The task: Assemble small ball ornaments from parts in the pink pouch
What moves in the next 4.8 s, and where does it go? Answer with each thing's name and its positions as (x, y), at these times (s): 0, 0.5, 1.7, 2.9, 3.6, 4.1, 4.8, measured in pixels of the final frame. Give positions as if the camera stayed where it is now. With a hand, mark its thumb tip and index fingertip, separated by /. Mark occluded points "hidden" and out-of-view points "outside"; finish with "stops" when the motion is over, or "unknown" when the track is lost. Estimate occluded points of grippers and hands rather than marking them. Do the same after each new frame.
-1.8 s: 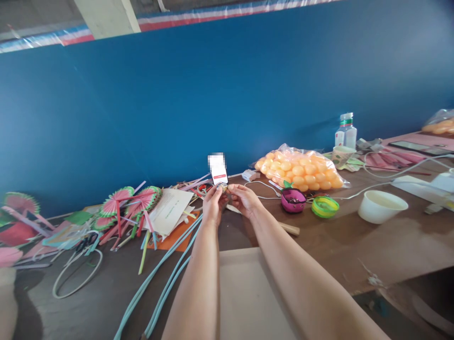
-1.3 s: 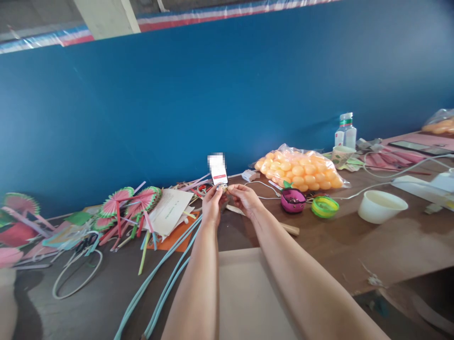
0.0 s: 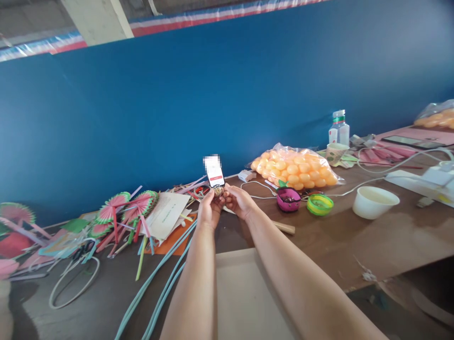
small metal ornament piece: (219, 191) (218, 191) (211, 195) (211, 199) stops
hammer with wooden handle: (277, 226) (277, 226) (266, 222) (250, 209) stops
left hand: (215, 188)/(218, 188) (216, 189)/(219, 188) (206, 192)/(208, 193) stops
right hand: (224, 184)/(226, 190) (221, 188)/(224, 190) (223, 196)/(227, 194) (226, 194)/(223, 187) stops

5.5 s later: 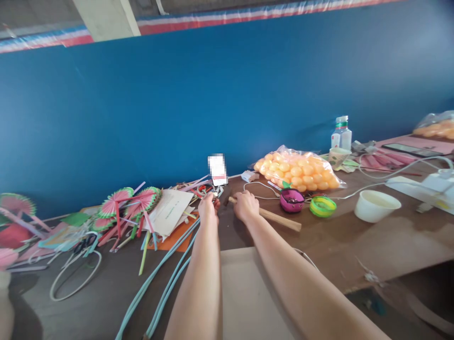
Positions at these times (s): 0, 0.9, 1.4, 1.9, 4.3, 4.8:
small metal ornament piece: (215, 198) (224, 191) (226, 191) (226, 190) (221, 196) (222, 195)
left hand: (212, 192)/(211, 192) (223, 188)/(223, 186) (225, 189)/(225, 186) (226, 189)/(226, 186) (218, 191)/(219, 193) (218, 191)/(219, 193)
right hand: (237, 202)/(234, 198) (228, 186)/(226, 187) (227, 187)/(227, 187) (228, 186)/(227, 187) (295, 201)/(293, 202) (296, 200)/(297, 202)

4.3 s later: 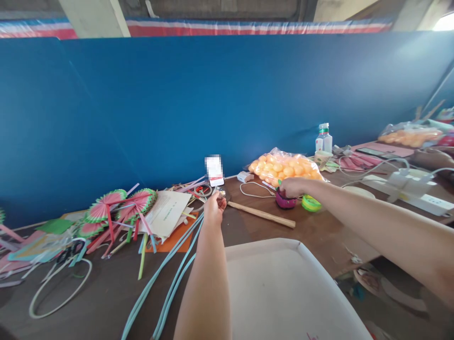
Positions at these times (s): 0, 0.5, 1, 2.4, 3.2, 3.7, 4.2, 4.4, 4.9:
right hand: (290, 197)/(288, 199) (290, 197)/(292, 198) (290, 197)/(288, 198) (287, 192)/(291, 192) (226, 180)/(231, 181) (230, 185)/(233, 186) (225, 190)/(227, 190) stops

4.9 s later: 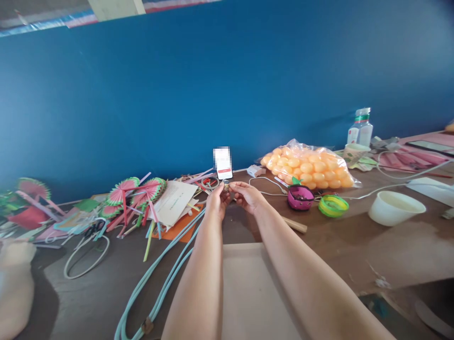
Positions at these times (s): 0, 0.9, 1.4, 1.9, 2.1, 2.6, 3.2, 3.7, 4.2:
small metal ornament piece: (227, 188) (227, 188) (228, 189) (228, 189) (228, 189) (228, 190) (228, 187) (224, 181) (224, 179)
hammer with wooden handle: (289, 223) (289, 223) (289, 223) (289, 223) (289, 223) (289, 223) (289, 223) (289, 223) (275, 220)
left hand: (223, 182)/(225, 185) (226, 180)/(227, 185) (226, 180)/(227, 185) (228, 180)/(228, 185) (228, 180)/(228, 185) (229, 181)/(229, 186) (228, 180)/(229, 184) (221, 177)/(222, 178) (221, 178)/(221, 175)
right hand: (230, 186)/(231, 186) (231, 185)/(233, 186) (230, 186)/(234, 186) (230, 186)/(234, 187) (229, 186)/(233, 187) (228, 187)/(234, 188) (229, 183)/(235, 186) (239, 202)/(243, 195) (244, 205)/(243, 199)

